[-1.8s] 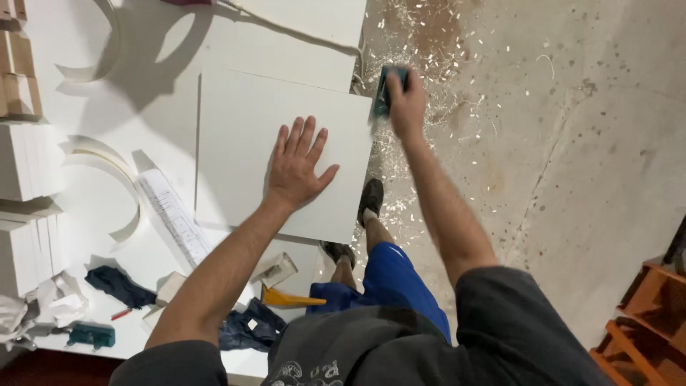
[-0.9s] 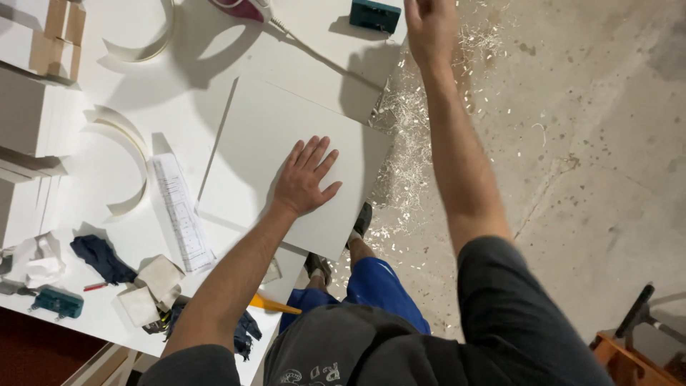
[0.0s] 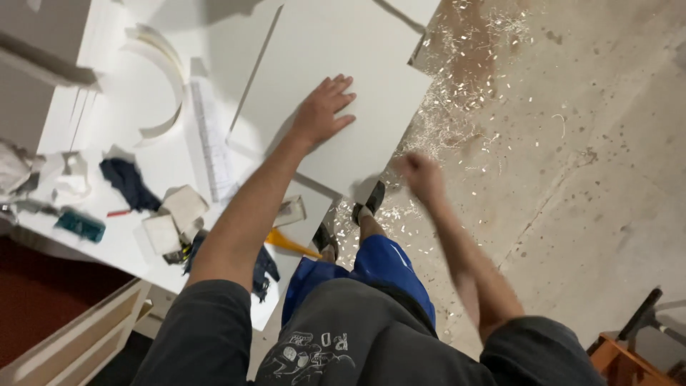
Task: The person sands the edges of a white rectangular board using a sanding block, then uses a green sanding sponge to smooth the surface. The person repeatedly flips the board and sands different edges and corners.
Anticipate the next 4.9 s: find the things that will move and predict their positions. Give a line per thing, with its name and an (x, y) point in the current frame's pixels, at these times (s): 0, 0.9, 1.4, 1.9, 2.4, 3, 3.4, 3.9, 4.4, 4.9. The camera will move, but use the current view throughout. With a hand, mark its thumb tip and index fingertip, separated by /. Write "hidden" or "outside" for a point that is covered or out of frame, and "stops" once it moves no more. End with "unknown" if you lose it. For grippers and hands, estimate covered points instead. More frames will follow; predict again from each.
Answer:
beige sandpaper sheet: (289, 210) (362, 228) (288, 237) (303, 223) (365, 240) (347, 321) (340, 341) (331, 337) (339, 339) (371, 307)
small wooden block: hidden hidden hidden hidden (394, 224) (376, 272) (372, 293) (394, 294) (375, 310) (357, 313)
left hand: (354, 119)/(354, 97) (359, 224)/(362, 216) (273, 233)/(272, 230) (292, 225)/(296, 224) (349, 244)/(356, 236) (337, 342)/(347, 336) (325, 353)/(329, 349) (319, 359)/(318, 360) (317, 350)/(319, 349) (318, 367)/(315, 374)
right hand: (396, 164)/(400, 162) (407, 118)/(403, 106) outside unknown

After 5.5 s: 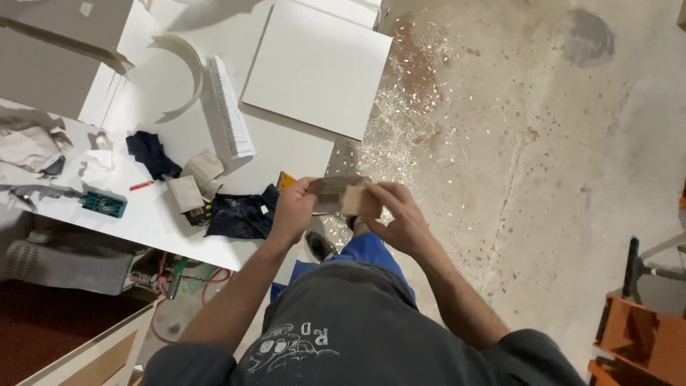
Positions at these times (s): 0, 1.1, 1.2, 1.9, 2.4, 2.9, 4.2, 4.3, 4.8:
beige sandpaper sheet: (339, 193) (345, 185) (346, 180) (374, 145) (366, 130) (373, 91) (375, 80) (362, 132) (359, 138)
small wooden block: (362, 200) (352, 191) (353, 186) (377, 135) hidden hidden hidden hidden hidden
left hand: (319, 186)/(327, 186) (344, 188)/(351, 174) (347, 182)/(352, 165) (355, 69)/(339, 47) stops
right hand: (365, 217)/(366, 185) (350, 201)/(340, 162) (348, 192)/(341, 156) (383, 139)/(381, 134) (362, 128)/(368, 117) (372, 90)/(379, 81) (371, 85)/(381, 68) (359, 128)/(362, 108) (357, 134)/(358, 120)

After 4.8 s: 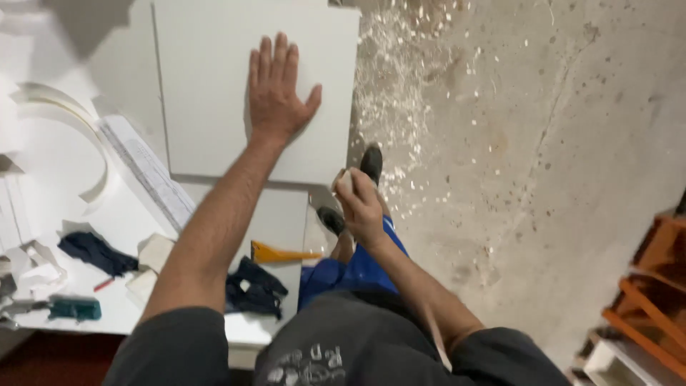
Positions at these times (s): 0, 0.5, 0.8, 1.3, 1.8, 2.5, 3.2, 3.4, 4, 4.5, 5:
beige sandpaper sheet: (345, 181) (284, 206) (284, 206) (284, 206) (284, 206) (284, 206) (284, 206) (284, 206) (284, 206) (284, 206) (275, 202)
yellow scraper: (278, 254) (278, 254) (279, 261) (331, 212) (336, 200) (353, 122) (386, 34) (411, 68) (424, 190) (266, 249) (276, 251)
left hand: (317, 85)/(293, 43) (315, 84)/(293, 45) (316, 84)/(294, 45) (316, 85)/(293, 46) (317, 84)/(294, 45) (319, 86)/(296, 46) (317, 85)/(296, 48) (315, 80)/(297, 46) (435, 150)/(418, 152) (331, 278)/(326, 288) (258, 276)/(257, 270)
right hand: (339, 185)/(337, 170) (269, 255)/(264, 234) (291, 265)/(291, 252) (330, 211)/(328, 209) (335, 197)/(332, 198) (352, 118)/(347, 120) (382, 31)/(376, 34) (410, 73)/(406, 75) (414, 197)/(423, 175) (272, 252)/(274, 246) (269, 211)/(272, 196)

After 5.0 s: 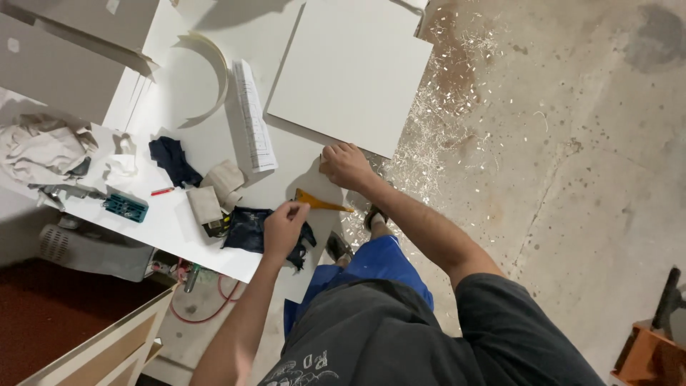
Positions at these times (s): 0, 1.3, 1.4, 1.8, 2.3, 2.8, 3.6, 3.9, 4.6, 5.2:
beige sandpaper sheet: (330, 162) (420, 97) (435, 55) (427, 68) (428, 59) (424, 78) (416, 94) (408, 119) (402, 126) (424, 49)
small wooden block: hidden hidden hidden hidden hidden (421, 76) (412, 93) (404, 117) hidden hidden
left hand: (308, 204)/(302, 207) (394, 74)/(385, 43) (394, 75)/(386, 45) (394, 73)/(386, 42) (392, 76)/(386, 44) (393, 75)/(387, 42) stops
right hand: (320, 173)/(328, 159) (418, 103)/(416, 99) (425, 74)/(431, 61) (416, 92)/(428, 81) (418, 80)/(426, 65) (418, 83)/(423, 71) (407, 116)/(410, 104) (397, 140)/(402, 123) (400, 125)/(403, 118) (419, 57)/(419, 55)

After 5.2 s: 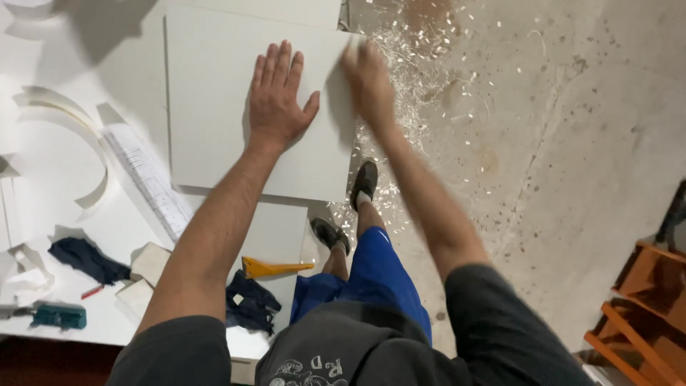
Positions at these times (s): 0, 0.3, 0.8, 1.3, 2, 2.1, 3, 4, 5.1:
beige sandpaper sheet: (354, 48) (334, 151) (333, 188) (345, 31) (349, 132) (333, 204) (268, 219) stops
yellow scraper: (269, 268) (269, 268) (269, 268) (269, 268) (269, 268) (269, 268) (315, 234) (339, 167) (401, 112)
left hand: (316, 89)/(298, 47) (312, 91)/(294, 50) (310, 88)/(293, 49) (311, 89)/(294, 50) (308, 86)/(293, 47) (309, 85)/(292, 45) (308, 88)/(292, 51) (308, 87)/(293, 47) (311, 83)/(305, 63)
right hand: (347, 67)/(348, 57) (329, 143)/(332, 132) (329, 193)/(325, 182) (350, 51)/(340, 54) (348, 145)/(353, 122) (331, 209)/(323, 200) (311, 246)/(308, 240) (339, 161)/(335, 164) (406, 114)/(402, 110)

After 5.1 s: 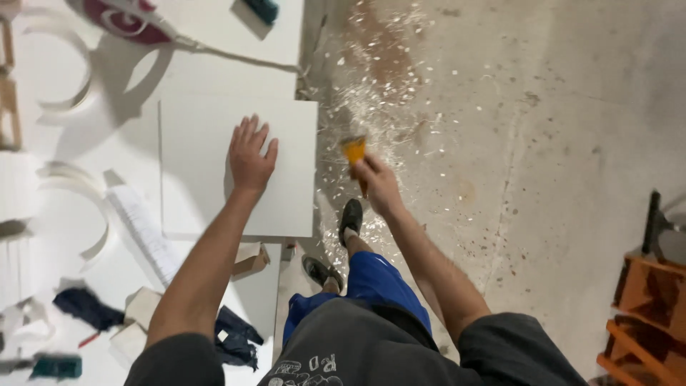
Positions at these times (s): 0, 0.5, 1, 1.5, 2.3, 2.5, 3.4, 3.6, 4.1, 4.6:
yellow scraper: (356, 158) (320, 258) (231, 298) (249, 298) stops
left hand: (280, 141)/(274, 125) (304, 244)/(303, 242) (191, 309)/(201, 315) (231, 152)/(215, 137) (237, 153)/(215, 139) stops
right hand: (358, 159)/(356, 156) (319, 270)/(320, 244) (239, 290)/(234, 284) (241, 204)/(238, 168) (300, 156)/(306, 157) (302, 260)/(306, 269) (312, 170)/(315, 166) (312, 133)/(316, 131) (271, 226)/(264, 212) (244, 261)/(242, 261)

